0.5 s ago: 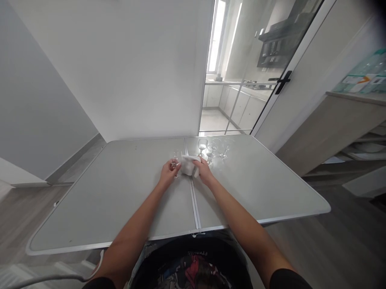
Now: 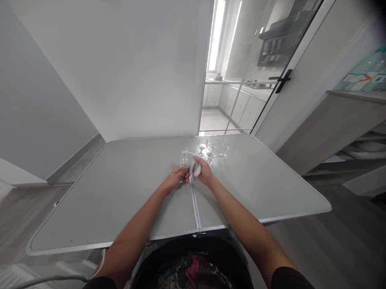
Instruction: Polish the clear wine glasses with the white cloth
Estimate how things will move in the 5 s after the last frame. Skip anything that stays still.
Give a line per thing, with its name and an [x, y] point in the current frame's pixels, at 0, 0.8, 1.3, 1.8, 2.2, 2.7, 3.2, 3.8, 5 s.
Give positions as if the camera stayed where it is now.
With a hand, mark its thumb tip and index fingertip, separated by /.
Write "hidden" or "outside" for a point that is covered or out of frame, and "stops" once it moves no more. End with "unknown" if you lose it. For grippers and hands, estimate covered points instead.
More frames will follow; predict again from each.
white cloth: [194, 165] [195, 164] [179, 164] [185, 173] [183, 171] [185, 174] stops
clear wine glass: [186, 166] [191, 165] [175, 166] [178, 166] [175, 165] [179, 168] [176, 165] stops
left hand: [187, 167]/[186, 175] [191, 174]/[189, 165] [175, 163]/[176, 159] [177, 161]/[178, 158] [177, 162]/[175, 158] [174, 162]/[177, 158] [178, 164]/[176, 157] [179, 165]/[176, 159] [177, 167]/[177, 158]
right hand: [195, 157]/[190, 158] [197, 154]/[194, 157] [179, 172]/[176, 160] [181, 168]/[182, 170] [179, 172]/[181, 171] [181, 170]/[182, 175] [179, 173]/[182, 172] [179, 172]/[182, 172] [180, 175]/[181, 175]

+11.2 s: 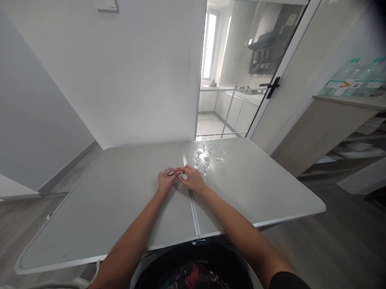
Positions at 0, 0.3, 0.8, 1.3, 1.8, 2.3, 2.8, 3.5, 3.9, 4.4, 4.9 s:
white cloth: [184, 175] [184, 176] [216, 163] [223, 172] [221, 173] [217, 188] [193, 187] [193, 187] [194, 187] [194, 188] [225, 163]
clear wine glass: [173, 172] [175, 172] [223, 157] [223, 155] [222, 157] stops
left hand: [180, 172]/[179, 171] [183, 174]/[182, 169] [179, 169]/[179, 165] [177, 168]/[180, 172] [178, 169]/[179, 172] [191, 186]/[185, 190] [190, 193]/[186, 198] [190, 193]/[186, 198] [190, 193]/[187, 197] [191, 192]/[186, 197] [192, 184]/[192, 185]
right hand: [179, 177]/[177, 171] [181, 176]/[181, 174] [215, 155]/[213, 154] [220, 165]/[221, 163] [219, 166]/[221, 163] [204, 182]/[207, 182] [183, 179]/[185, 183] [183, 179]/[185, 183] [183, 179]/[185, 183] [185, 178]/[186, 182] [236, 157]/[237, 152]

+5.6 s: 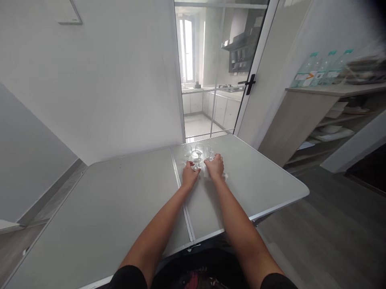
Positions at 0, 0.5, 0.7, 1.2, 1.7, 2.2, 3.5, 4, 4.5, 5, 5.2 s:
white cloth: [211, 173] [208, 175] [207, 175] [168, 186] [154, 187] [167, 185] [176, 185] [158, 197] [161, 199] [211, 167] [209, 167]
clear wine glass: [211, 157] [212, 158] [210, 157] [165, 167] [144, 174] [139, 175] stops
clear wine glass: [196, 161] [194, 162] [167, 165] [134, 176] [131, 176] [128, 177] stops
clear wine glass: [188, 155] [188, 155] [188, 155] [188, 155] [188, 155] [188, 155] [139, 180] [131, 185] stops
clear wine glass: [199, 154] [199, 154] [199, 154] [199, 154] [199, 154] [199, 154] [173, 166] [148, 177] [147, 180] stops
left hand: [200, 169]/[195, 164] [200, 167]/[199, 167] [172, 169]/[172, 168] [142, 176]/[143, 175] [140, 177]/[140, 176] [131, 181]/[125, 176] [147, 181]/[144, 180] [139, 185]/[135, 185] [132, 191]/[120, 187] [176, 209]/[176, 214] [179, 212]/[178, 216]
right hand: [207, 160]/[215, 155] [210, 163]/[209, 162] [209, 162]/[209, 161] [161, 174]/[161, 173] [149, 177]/[148, 175] [162, 175]/[164, 170] [168, 171]/[170, 171] [147, 185]/[150, 184] [150, 190]/[154, 184] [207, 158]/[213, 155] [207, 154]/[208, 154]

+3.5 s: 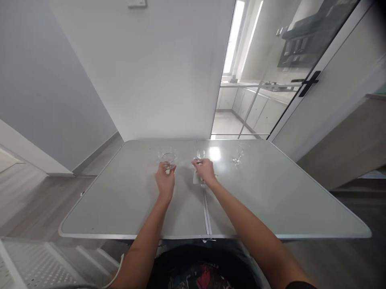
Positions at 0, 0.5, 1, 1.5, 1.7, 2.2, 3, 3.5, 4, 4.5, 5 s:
white cloth: [198, 177] [179, 183] [181, 185] [236, 168] [234, 168] [192, 178] [198, 174] [203, 187] [196, 198] [222, 169] [218, 167]
clear wine glass: [168, 163] [158, 165] stops
clear wine glass: [200, 158] [175, 163] [173, 166] stops
clear wine glass: [239, 157] [239, 157] [239, 157] [239, 157] [239, 155] [188, 161] stops
left hand: [174, 166]/[171, 164] [164, 168]/[161, 166] [159, 171]/[150, 165] [195, 199]/[195, 203] [198, 202]/[196, 206] [196, 201]/[196, 205] [204, 183]/[198, 178] [201, 177]/[200, 167] [212, 179]/[212, 175] [190, 174]/[186, 168] [192, 159]/[180, 155]
right hand: [193, 161]/[194, 162] [172, 169]/[174, 169] [173, 174]/[177, 170] [234, 158]/[241, 157] [235, 154]/[236, 155] [183, 165]/[184, 169] [204, 161]/[201, 158] [208, 180]/[204, 177] [210, 196]/[202, 185] [229, 158]/[230, 159] [223, 164]/[224, 161]

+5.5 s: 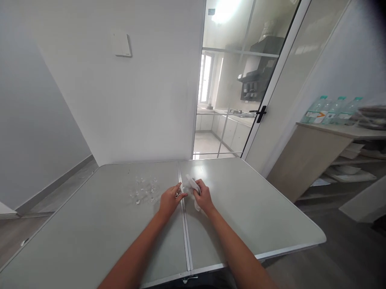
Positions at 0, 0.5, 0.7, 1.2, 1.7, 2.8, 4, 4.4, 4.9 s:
white cloth: [194, 189] [183, 201] [185, 199] [187, 204] [191, 205] [188, 200] [196, 189] [191, 199] [186, 184]
clear wine glass: [183, 190] [176, 203] [179, 199] [179, 205] [184, 197] [181, 198] [179, 191] stops
left hand: [185, 194]/[181, 184] [179, 197]/[179, 209] [180, 202]/[179, 203] [181, 201]/[180, 210] [185, 204]/[182, 197] [182, 200]/[181, 203] [180, 196]/[177, 187] [178, 190]/[179, 197] [178, 198]/[178, 199]
right hand: [194, 191]/[195, 188] [191, 205]/[182, 183] [190, 204]/[181, 184] [191, 205]/[180, 188] [195, 202]/[185, 182] [192, 202]/[184, 183] [201, 191]/[201, 174] [195, 188]/[185, 185] [183, 202]/[172, 192]

